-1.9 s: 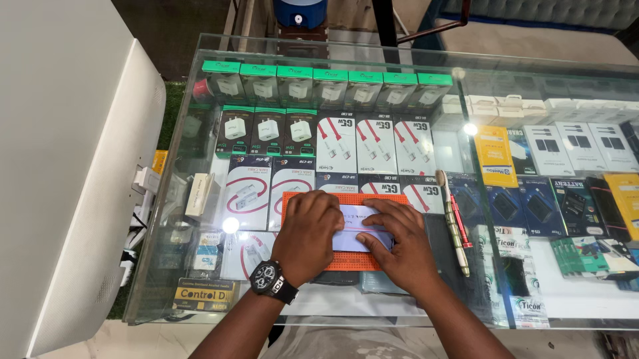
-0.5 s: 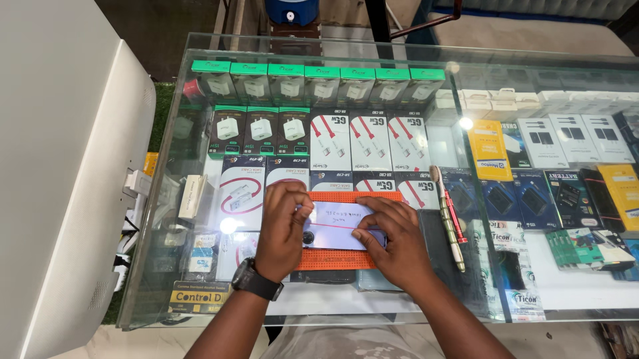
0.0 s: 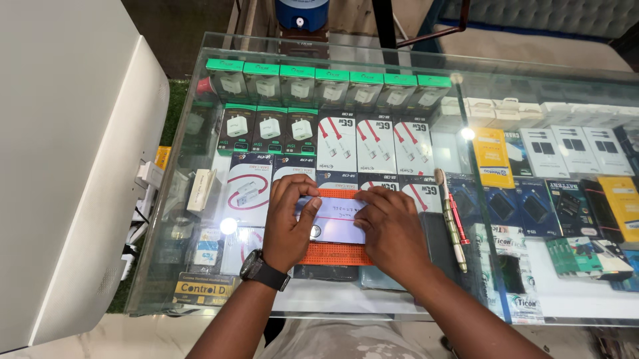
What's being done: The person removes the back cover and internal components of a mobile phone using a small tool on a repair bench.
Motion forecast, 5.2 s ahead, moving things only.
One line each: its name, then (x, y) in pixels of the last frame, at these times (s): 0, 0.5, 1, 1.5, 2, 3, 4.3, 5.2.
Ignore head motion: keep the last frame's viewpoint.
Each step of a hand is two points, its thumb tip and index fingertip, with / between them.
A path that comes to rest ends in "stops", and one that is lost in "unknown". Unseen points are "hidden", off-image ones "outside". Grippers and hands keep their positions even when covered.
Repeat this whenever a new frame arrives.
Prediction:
purple smartphone: (343, 220) (341, 220) (335, 229) (334, 225) (348, 233) (334, 229) (332, 210) (334, 208)
purple phone back cover: (343, 220) (341, 220) (335, 229) (334, 225) (348, 233) (334, 229) (332, 210) (334, 208)
red rubber band: (337, 218) (337, 219) (337, 219) (330, 211) (350, 213) (414, 215) (486, 184) hidden
left hand: (318, 199)/(315, 196) (314, 196)/(308, 184) (312, 197)/(310, 183) (319, 202)/(309, 179) (335, 226)/(336, 211) (292, 216)/(299, 199) (307, 207)/(299, 190) (310, 205)/(304, 189)
right hand: (360, 223)/(359, 220) (372, 222)/(368, 220) (348, 230)/(356, 228) (341, 236)/(372, 234) (372, 250)/(352, 256) (415, 235)/(407, 236) (480, 201)/(483, 187) (497, 203)/(491, 197)

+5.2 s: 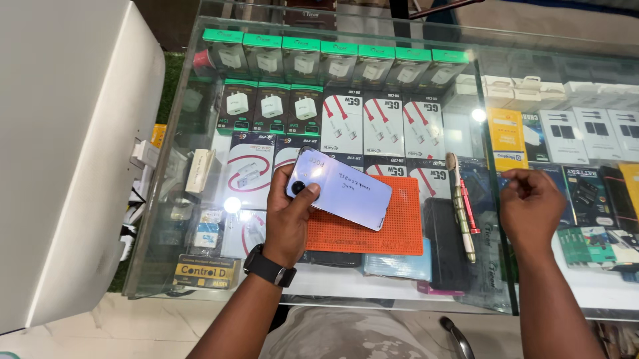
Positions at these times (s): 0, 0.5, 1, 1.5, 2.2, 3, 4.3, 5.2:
left hand: (314, 186)/(307, 169) (315, 186)/(308, 169) (324, 189)/(310, 161) (346, 214)/(318, 160) (349, 218)/(320, 163) (354, 223)/(325, 163) stops
right hand: (511, 188)/(505, 181) (491, 186)/(489, 176) (340, 220)/(345, 181) (349, 225)/(359, 181) (358, 219)/(360, 183) (364, 217)/(359, 176) (348, 235)/(360, 146) (343, 241)/(365, 139)

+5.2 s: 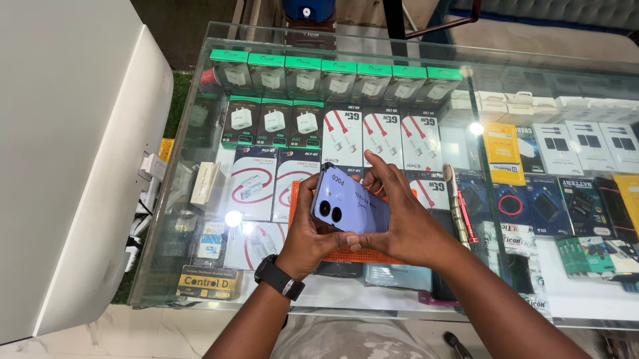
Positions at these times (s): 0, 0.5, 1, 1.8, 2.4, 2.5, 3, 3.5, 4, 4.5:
purple smartphone: (351, 205) (352, 206) (352, 205) (351, 205) (340, 224) (336, 233) (333, 239) stops
purple phone back cover: (351, 205) (351, 206) (351, 205) (349, 205) (341, 224) (338, 234) (336, 240) (333, 242) stops
left hand: (358, 237)/(332, 176) (358, 237)/(333, 176) (359, 237)/(334, 177) (360, 237)/(332, 177) (333, 221)/(335, 170) (328, 222)/(342, 173) (339, 225)/(361, 187) stops
right hand: (347, 252)/(367, 153) (348, 249)/(370, 156) (348, 247)/(367, 159) (348, 244)/(357, 167) (368, 224)/(373, 163) (371, 218)/(375, 157) (378, 211)/(375, 152) (378, 213)/(371, 158) (378, 215)/(367, 169) (380, 216)/(368, 173)

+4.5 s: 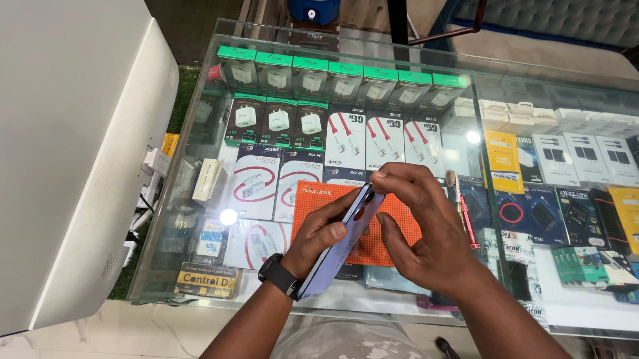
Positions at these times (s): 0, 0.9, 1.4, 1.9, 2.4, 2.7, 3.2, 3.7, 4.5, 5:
purple smartphone: (334, 241) (332, 243) (338, 235) (331, 223) (331, 221) (331, 222) (333, 220) (343, 210) (363, 221) (364, 223)
purple phone back cover: (341, 243) (340, 249) (359, 250) (452, 199) (408, 172) (374, 152) (360, 158) stops
left hand: (341, 227)/(365, 190) (341, 228)/(368, 193) (332, 220)/(361, 191) (306, 198)/(347, 187) (306, 197)/(347, 189) (306, 196)/(347, 186) (307, 195)/(348, 186) (328, 213)/(330, 163) (321, 247)/(317, 185) (323, 247)/(320, 189)
right hand: (386, 220)/(378, 176) (390, 223)/(369, 172) (392, 228)/(387, 210) (508, 188)/(514, 183) (454, 167)/(463, 159) (413, 170)/(414, 158) (400, 181)/(403, 158) (390, 231)/(380, 215) (418, 220)/(419, 200) (476, 238)/(482, 220)

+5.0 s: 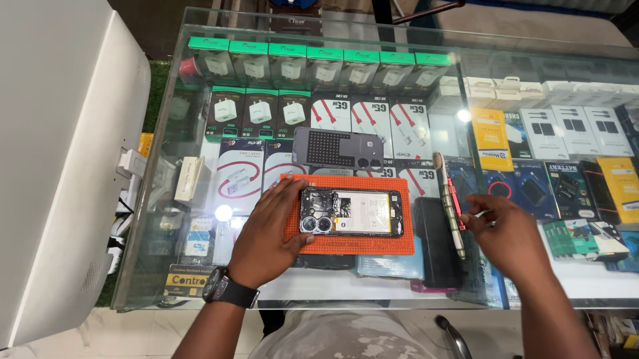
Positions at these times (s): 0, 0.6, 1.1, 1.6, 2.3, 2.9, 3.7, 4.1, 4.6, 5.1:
small red screwdriver: (454, 202) (467, 194) (417, 186) (416, 197) (409, 194) (404, 197) (414, 192) (411, 193) (412, 197) (418, 195)
right hand: (466, 219)/(471, 200) (495, 216)/(498, 199) (449, 214)/(437, 202) (438, 212)/(426, 206) (419, 207)/(407, 197) (400, 200)/(413, 200) (402, 211)/(421, 200) (415, 212)/(411, 183) (418, 215)/(413, 191) (407, 211)/(418, 195)

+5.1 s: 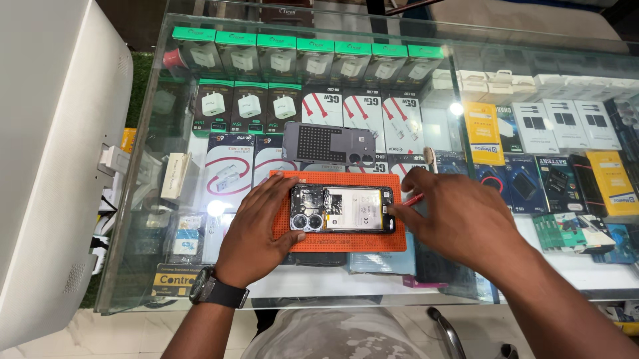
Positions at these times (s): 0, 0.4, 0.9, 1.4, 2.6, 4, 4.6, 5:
right hand: (401, 209)/(411, 191) (406, 211)/(414, 189) (404, 210)/(414, 205) (407, 210)/(415, 204) (409, 201)/(406, 191) (401, 201)/(392, 193) (401, 198)/(397, 178) (415, 200)/(398, 176)

